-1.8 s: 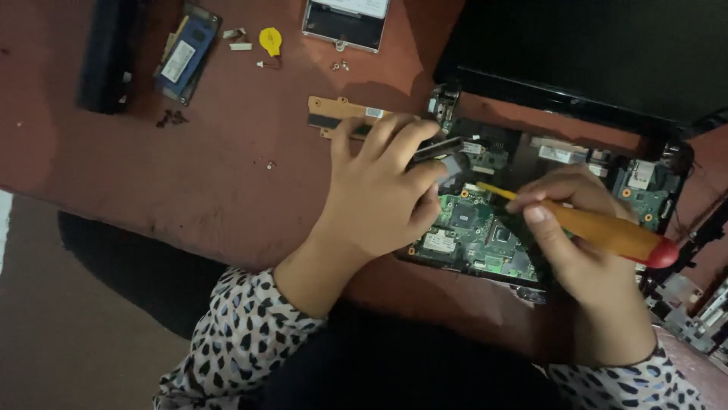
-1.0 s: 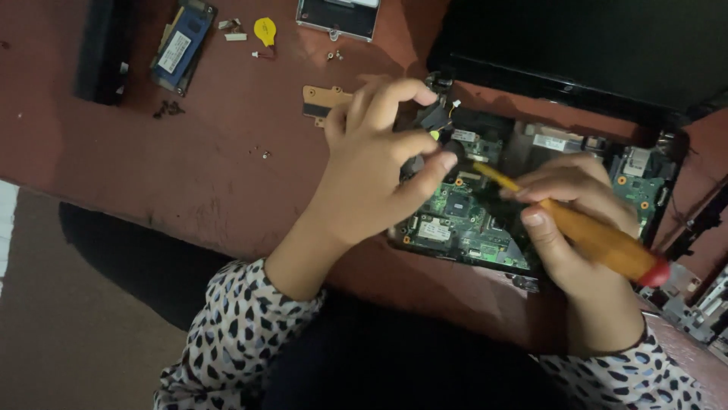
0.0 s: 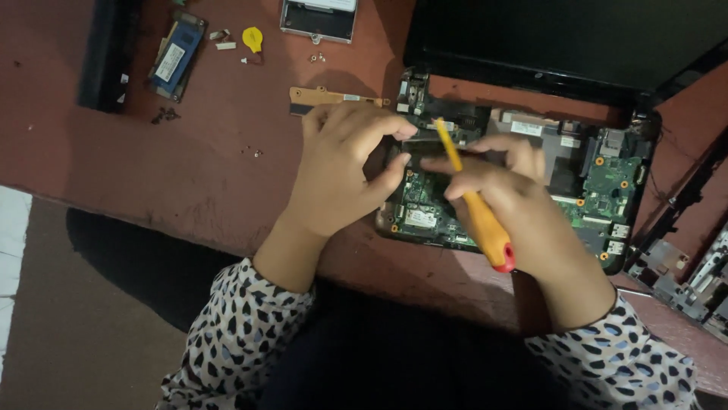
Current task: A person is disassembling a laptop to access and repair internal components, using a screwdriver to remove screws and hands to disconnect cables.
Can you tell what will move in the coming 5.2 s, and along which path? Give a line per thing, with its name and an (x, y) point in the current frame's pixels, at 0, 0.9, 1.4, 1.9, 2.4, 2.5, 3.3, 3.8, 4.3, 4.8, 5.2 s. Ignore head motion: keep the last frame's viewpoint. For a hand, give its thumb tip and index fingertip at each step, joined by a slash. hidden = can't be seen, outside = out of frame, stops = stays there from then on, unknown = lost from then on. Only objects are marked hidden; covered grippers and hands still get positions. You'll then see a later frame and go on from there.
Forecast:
yellow screwdriver with red cap: (480, 213) (505, 219) stops
left hand: (402, 155)/(409, 135) (407, 170)/(400, 157) (410, 170)/(407, 161) (406, 169)/(408, 168) (404, 165)/(403, 157) (399, 162)/(402, 159) (393, 162)/(370, 159) (397, 159)/(407, 146) (408, 173)/(395, 183) (399, 170)/(397, 188) (402, 179)/(402, 190)
right hand: (449, 221)/(453, 194) (476, 203)/(476, 200) (475, 211)/(475, 197) (471, 206)/(475, 197) stops

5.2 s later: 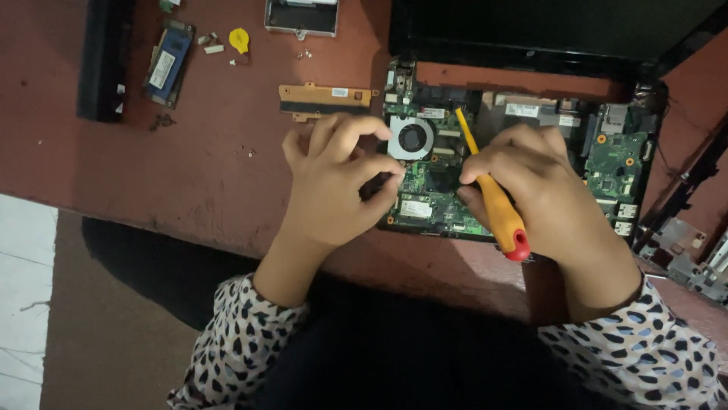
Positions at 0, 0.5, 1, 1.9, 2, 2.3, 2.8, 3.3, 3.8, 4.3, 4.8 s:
yellow screwdriver with red cap: (498, 204) (500, 200) (500, 205) (489, 208) (491, 207) (492, 208) (497, 203) (492, 207) (495, 222) (488, 212) (486, 211)
small green circuit board with white label: (169, 5) (169, 5) (169, 5) outside outside outside (388, 183) (387, 181) (362, 186) (354, 185) (354, 184)
left hand: (393, 170)/(394, 181) (394, 172)/(396, 180) (374, 164)/(375, 155) outside outside (213, 41)/outside (377, 213)/(399, 156) (385, 211)/(399, 161) (374, 212)/(390, 164) (373, 206)/(387, 163) (371, 208)/(384, 163)
right hand: (462, 194)/(466, 181) (465, 197)/(465, 183) (460, 198)/(464, 187) (458, 207)/(461, 194) (459, 208)/(463, 193) (463, 206)/(465, 198) (459, 197)/(462, 189) (455, 203)/(458, 192) (455, 205)/(464, 201) (451, 195)/(460, 195) (451, 196)/(457, 193)

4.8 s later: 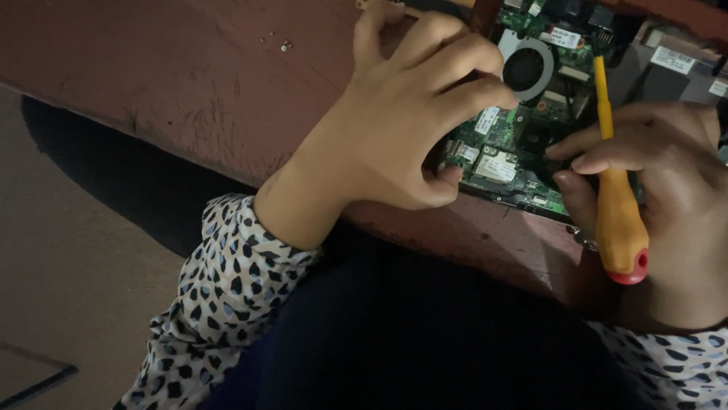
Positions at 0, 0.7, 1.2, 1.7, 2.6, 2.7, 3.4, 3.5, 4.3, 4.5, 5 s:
yellow screwdriver with red cap: (617, 197) (604, 256) (623, 214) (645, 163) (613, 264) (622, 260) (630, 259) (633, 259) stops
small green circuit board with white label: (480, 130) hidden hidden hidden (629, 197) (625, 186) (611, 182) (616, 179) (620, 175) (610, 172) (602, 167)
left hand: (449, 161)/(502, 102) (463, 262)/(515, 193) unknown
right hand: (560, 165)/(582, 166) (589, 217)/(580, 238) unknown

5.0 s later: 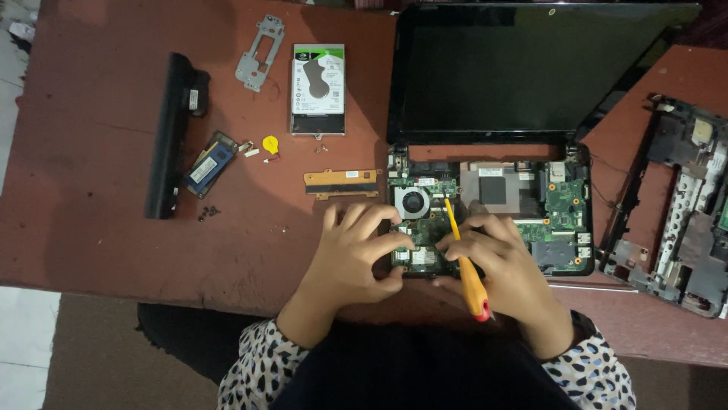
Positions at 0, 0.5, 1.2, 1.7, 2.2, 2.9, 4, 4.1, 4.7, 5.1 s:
left hand: (397, 272)/(405, 244) (397, 272)/(402, 245) (395, 265)/(404, 240) (398, 269)/(407, 232) (397, 262)/(403, 237) (401, 271)/(398, 250) (397, 272)/(407, 252) (397, 273)/(405, 253) (398, 273)/(401, 248) (397, 273)/(392, 254)

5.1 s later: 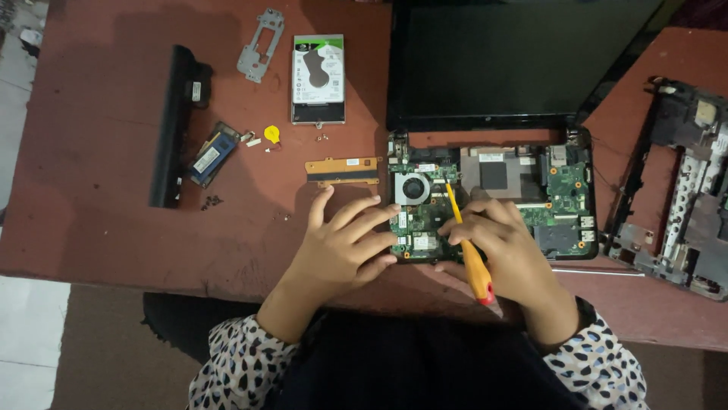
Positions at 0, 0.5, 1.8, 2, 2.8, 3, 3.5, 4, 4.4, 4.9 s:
left hand: (399, 258)/(394, 240) (400, 255)/(394, 243) (398, 255)/(399, 246) (394, 248)/(399, 238) (410, 244)/(397, 248) (416, 236)/(395, 244) (398, 218)/(391, 236) (415, 266)/(404, 244) (416, 274)/(406, 241) (412, 286)/(394, 248)

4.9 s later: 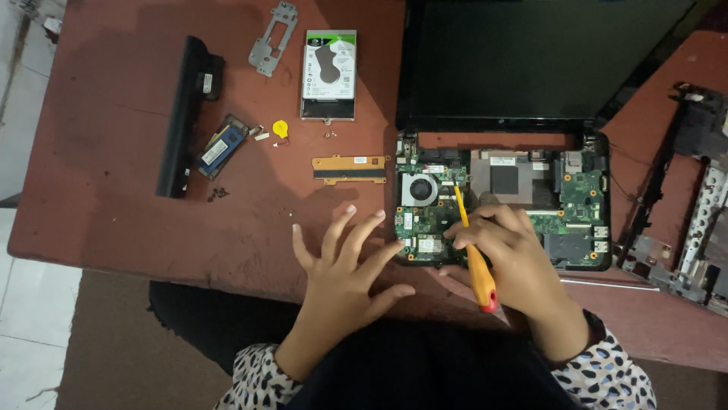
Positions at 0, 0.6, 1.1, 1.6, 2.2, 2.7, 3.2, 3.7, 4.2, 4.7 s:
yellow screwdriver with red cap: (478, 265) (479, 266) (478, 264) (491, 261) (478, 248) (514, 256) (510, 261) (496, 262) (514, 243) (634, 241)
left hand: (415, 289)/(399, 250) (419, 265)/(410, 246) (411, 269)/(406, 256) (403, 278)/(400, 276) (409, 278)/(411, 270) (401, 230)/(423, 218) (429, 199)/(432, 209) (434, 207)/(435, 212) (436, 202)/(431, 207) (421, 215)/(433, 221)
right hand: (440, 278)/(459, 249) (442, 276)/(460, 248) (441, 277)/(460, 249) (455, 258)/(476, 242) (443, 239)/(464, 223) (486, 240)/(494, 223) (480, 238)/(496, 229) (473, 242)/(482, 234) (481, 226)/(492, 217) (638, 224)/(645, 239)

